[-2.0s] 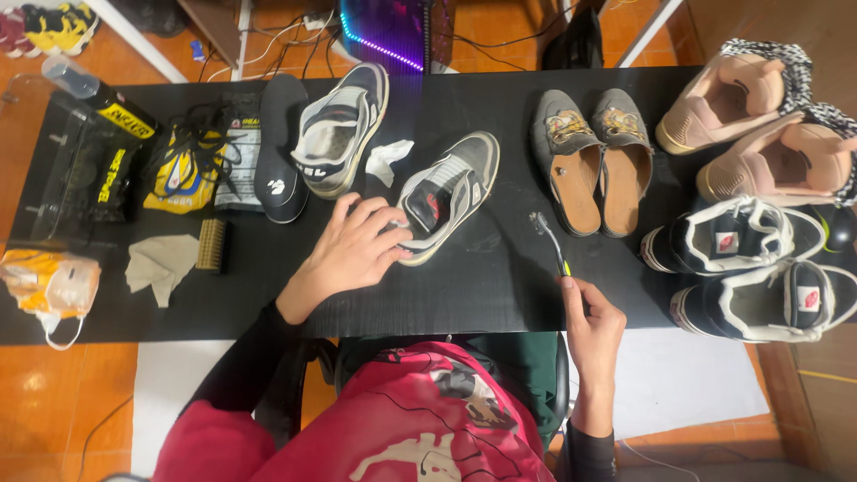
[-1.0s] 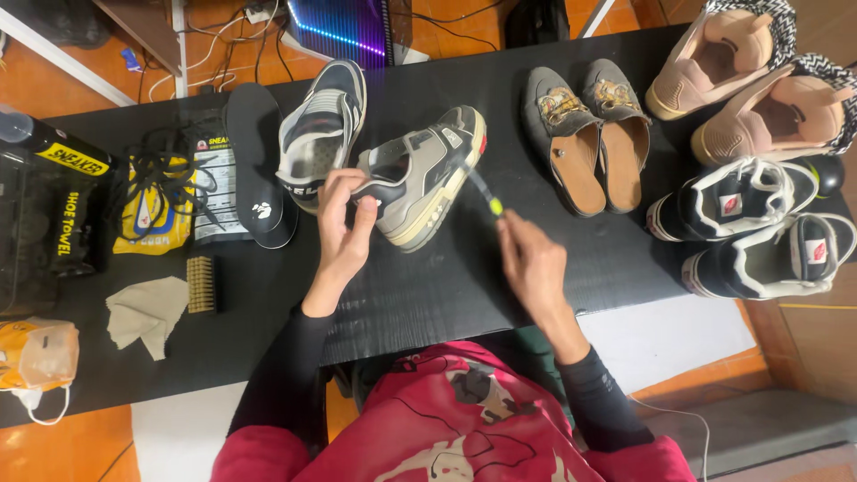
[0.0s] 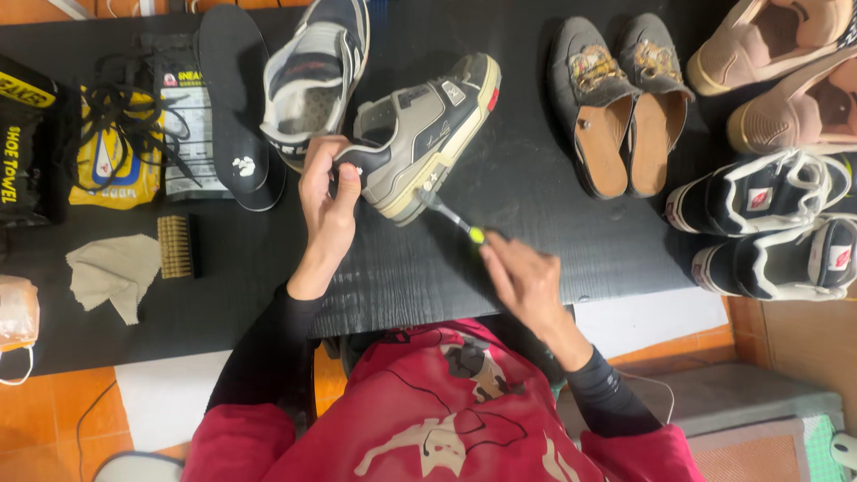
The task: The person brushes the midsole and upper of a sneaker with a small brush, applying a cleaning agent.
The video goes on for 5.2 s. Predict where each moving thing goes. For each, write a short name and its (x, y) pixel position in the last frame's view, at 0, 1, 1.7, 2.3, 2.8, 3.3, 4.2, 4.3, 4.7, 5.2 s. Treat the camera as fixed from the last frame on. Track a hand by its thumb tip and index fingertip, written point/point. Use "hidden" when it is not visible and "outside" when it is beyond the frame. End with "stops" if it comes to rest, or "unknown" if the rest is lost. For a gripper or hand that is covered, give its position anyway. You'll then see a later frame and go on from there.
grey and black sneaker: (420, 138) (422, 136) (417, 143) (415, 149) (412, 146) (410, 150) (413, 148) (411, 148) stops
black and lime toothbrush: (465, 226) (500, 201) (470, 220) (508, 171) (492, 166) (522, 121) (516, 123) (514, 129) (496, 140) (496, 127)
left hand: (355, 161)/(356, 154) (355, 161)/(357, 153) (349, 160)/(353, 155) (349, 167)/(353, 158) (345, 162)/(348, 152) (335, 169)/(339, 161) (342, 172)/(344, 166) (339, 172)/(341, 165) (324, 173)/(332, 162) (325, 174)/(334, 165)
right hand: (492, 242)/(494, 230) (510, 228)/(513, 214) (494, 234)/(493, 212) (520, 211)/(525, 194) (520, 191)/(524, 174) (540, 145)/(544, 129) (536, 149)/(539, 135) (534, 151)/(537, 137) (519, 159)/(518, 145) (520, 152)/(520, 139)

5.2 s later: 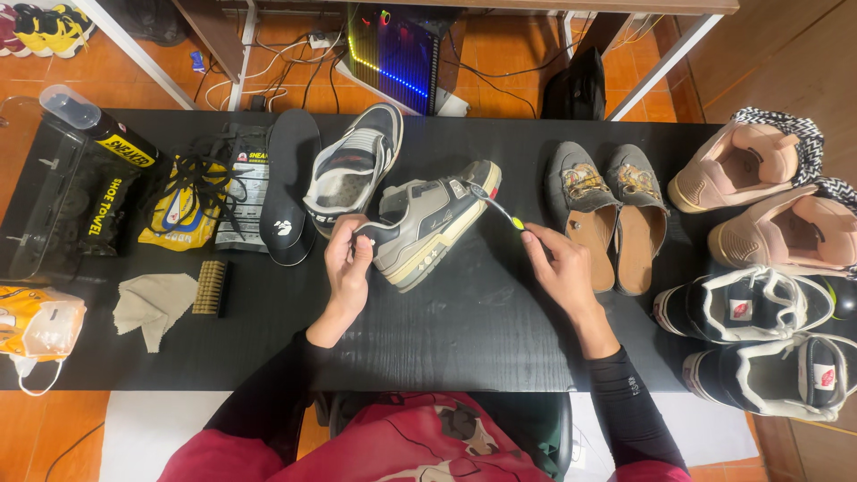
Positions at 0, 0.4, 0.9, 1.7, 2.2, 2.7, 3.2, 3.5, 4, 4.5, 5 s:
grey and black sneaker: (431, 224) (430, 225) (436, 223) (447, 228) (459, 232) (468, 227) (463, 224) (457, 225) (455, 225) stops
black and lime toothbrush: (506, 216) (504, 217) (492, 237) (515, 224) (529, 219) (523, 228) (535, 218) (542, 224) (540, 233) (513, 233) (524, 219)
left hand: (365, 235)/(372, 230) (365, 238)/(370, 230) (369, 238)/(374, 234) (386, 247)/(383, 240) (402, 260)/(397, 252) (413, 264)/(410, 244) (433, 265)/(425, 259) (430, 263)/(421, 255) (426, 262)/(424, 246) (423, 264)/(426, 256) (421, 266)/(425, 256)
right hand: (525, 237)/(526, 227) (521, 240)/(523, 231) (520, 246)/(521, 238) (526, 246)/(527, 241) (540, 245)/(539, 239) (548, 242)/(551, 237) (548, 238)/(550, 234) (551, 249)/(552, 245) (549, 262)/(555, 258) (532, 250)/(540, 247) (536, 236)/(540, 232)

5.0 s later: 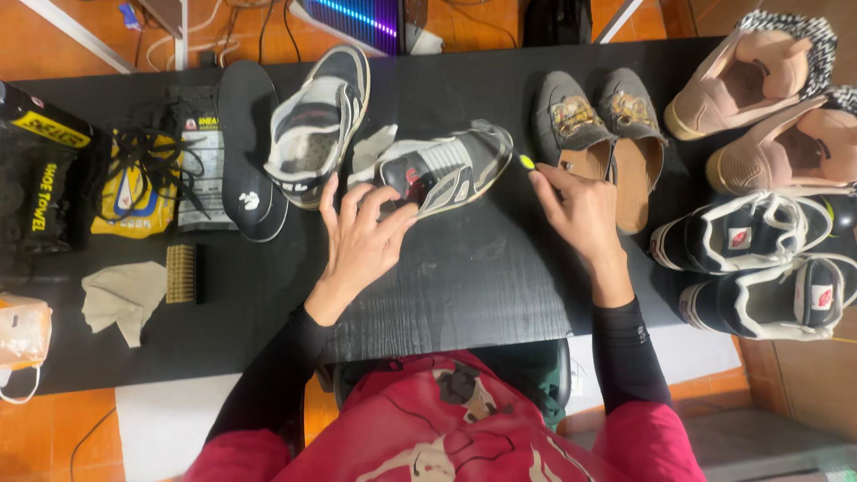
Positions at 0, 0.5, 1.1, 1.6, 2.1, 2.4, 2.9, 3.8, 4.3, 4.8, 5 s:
grey and black sneaker: (437, 173) (441, 168) (430, 170) (431, 169) (434, 168) (439, 168) (453, 167) (454, 172) (447, 170) (451, 177) (459, 178)
black and lime toothbrush: (517, 155) (506, 158) (485, 152) (474, 153) (499, 153) (499, 154) (490, 185) (521, 189) (489, 180) (494, 182) (532, 176)
left hand: (410, 219)/(412, 208) (411, 217)/(415, 206) (408, 213)/(412, 202) (412, 212)/(415, 199) (414, 211)/(415, 200) (413, 208)/(416, 198) (403, 211)/(422, 205) (407, 204)/(428, 208) stops
right hand: (531, 174)/(536, 169) (528, 168)/(534, 157) (509, 166)/(514, 155) (495, 164)/(501, 154) (524, 170)/(527, 160) (522, 170)/(526, 160) (517, 197)/(520, 185) (550, 189)/(545, 172) (535, 185)/(514, 165) (533, 175)/(520, 166) (568, 170)/(562, 162)

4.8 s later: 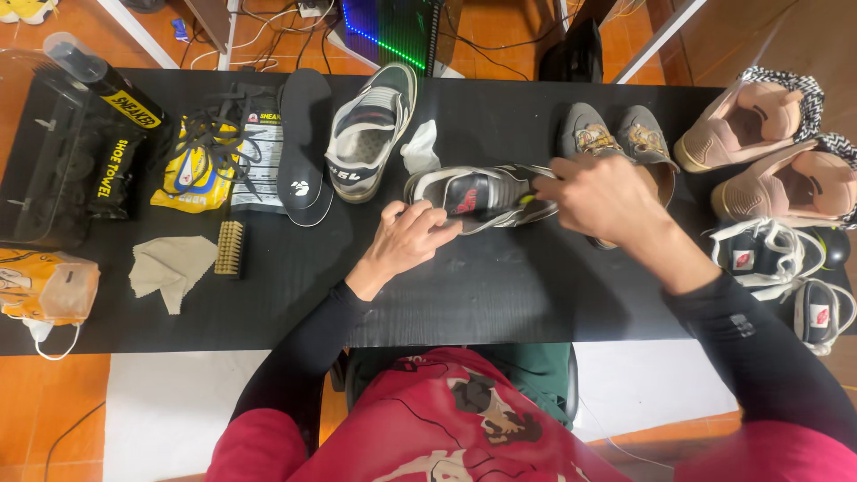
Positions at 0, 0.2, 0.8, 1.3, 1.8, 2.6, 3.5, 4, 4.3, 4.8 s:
black and lime toothbrush: (522, 201) (554, 199) (550, 204) (561, 207) (532, 211) (567, 195) (561, 202) (532, 224) (531, 226) (563, 213)
left hand: (433, 226)/(457, 225) (432, 227)/(458, 226) (435, 233)/(457, 230) (437, 232)/(458, 231) (435, 234)/(455, 231) (436, 234)/(458, 231) (438, 230)/(456, 228) (462, 228)/(456, 218) (463, 222)/(455, 219) (447, 210)/(434, 213)
right hand: (557, 197)/(546, 188) (586, 196)/(581, 189) (579, 209)/(574, 200) (592, 217)/(598, 209) (558, 227)/(564, 220) (573, 220)/(576, 222) (560, 228)/(562, 233) (546, 244)/(552, 243) (545, 245)/(550, 246) (565, 242)/(567, 243)

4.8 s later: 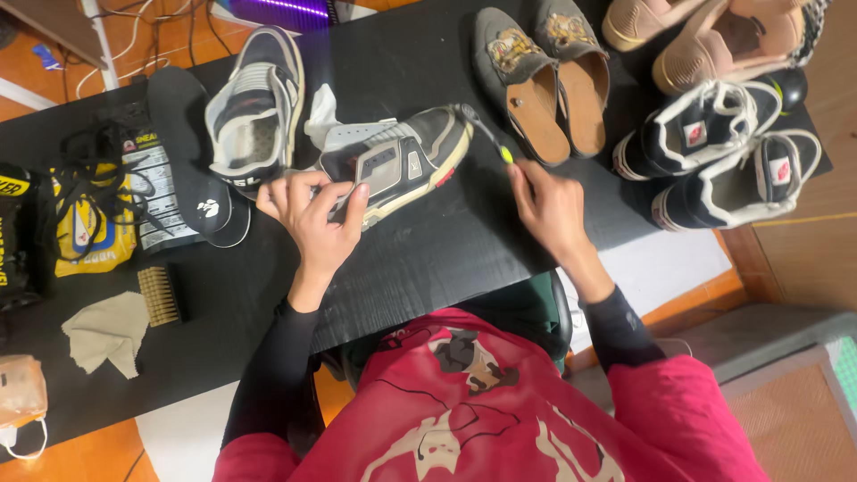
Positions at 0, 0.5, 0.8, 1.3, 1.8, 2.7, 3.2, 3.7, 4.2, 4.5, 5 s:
grey and black sneaker: (391, 166) (392, 167) (389, 168) (392, 169) (384, 162) (369, 165) (380, 174) (380, 173) (384, 170) (384, 173) (378, 179)
black and lime toothbrush: (497, 145) (466, 173) (464, 174) (482, 129) (492, 162) (498, 168) (494, 173) (492, 157) (482, 173) (492, 151) (492, 159)
left hand: (365, 186)/(352, 195) (358, 182)/(345, 186) (357, 184)/(345, 189) (361, 192)/(349, 197) (346, 176)/(336, 181) (324, 173)/(314, 176) (326, 174)/(317, 175) (328, 169)/(318, 174) (332, 169)/(322, 174) (333, 177)/(322, 181) (334, 179)/(323, 181)
right hand: (506, 177)/(511, 177) (487, 191)/(492, 191) (490, 185)/(493, 179) (498, 158)/(505, 154) (514, 186)/(515, 180) (507, 197)/(503, 187) (507, 200)/(508, 193) (503, 184)/(506, 178) (498, 191)/(500, 183) (506, 172)/(508, 167) (503, 181)/(504, 176)

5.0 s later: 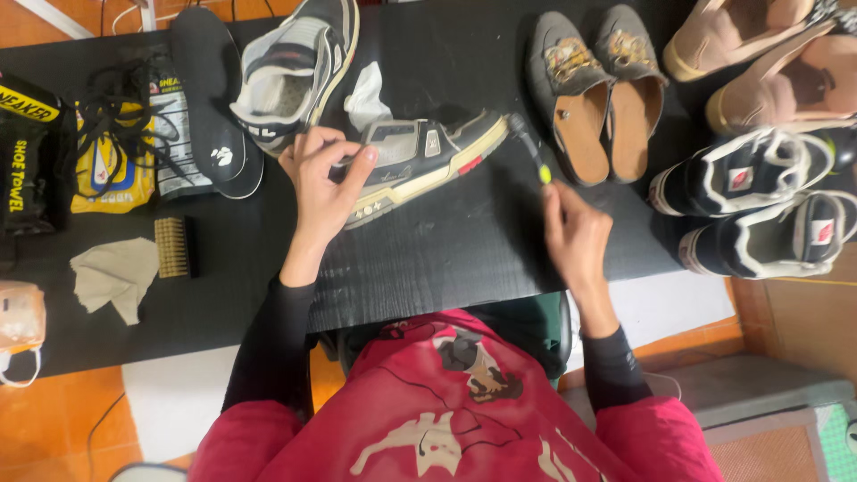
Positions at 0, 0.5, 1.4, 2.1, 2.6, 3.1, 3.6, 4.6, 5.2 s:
black and lime toothbrush: (538, 162) (526, 169) (552, 166) (524, 57) (578, 136) (609, 142) (609, 147) (511, 189) (503, 194)
left hand: (375, 155)/(363, 156) (375, 153)/(362, 156) (376, 167)/(364, 166) (376, 172)/(365, 172) (370, 168)/(359, 170) (371, 169)/(357, 168) (372, 170)/(359, 172) (370, 172)/(358, 171) (385, 189)/(371, 191)
right hand: (545, 186)/(547, 181) (538, 191)/(538, 184) (552, 194)/(561, 208) (533, 87)/(538, 99) (589, 163)/(581, 170) (610, 170)/(615, 178) (619, 168)/(630, 168) (521, 209)/(521, 203) (523, 208)/(528, 205)

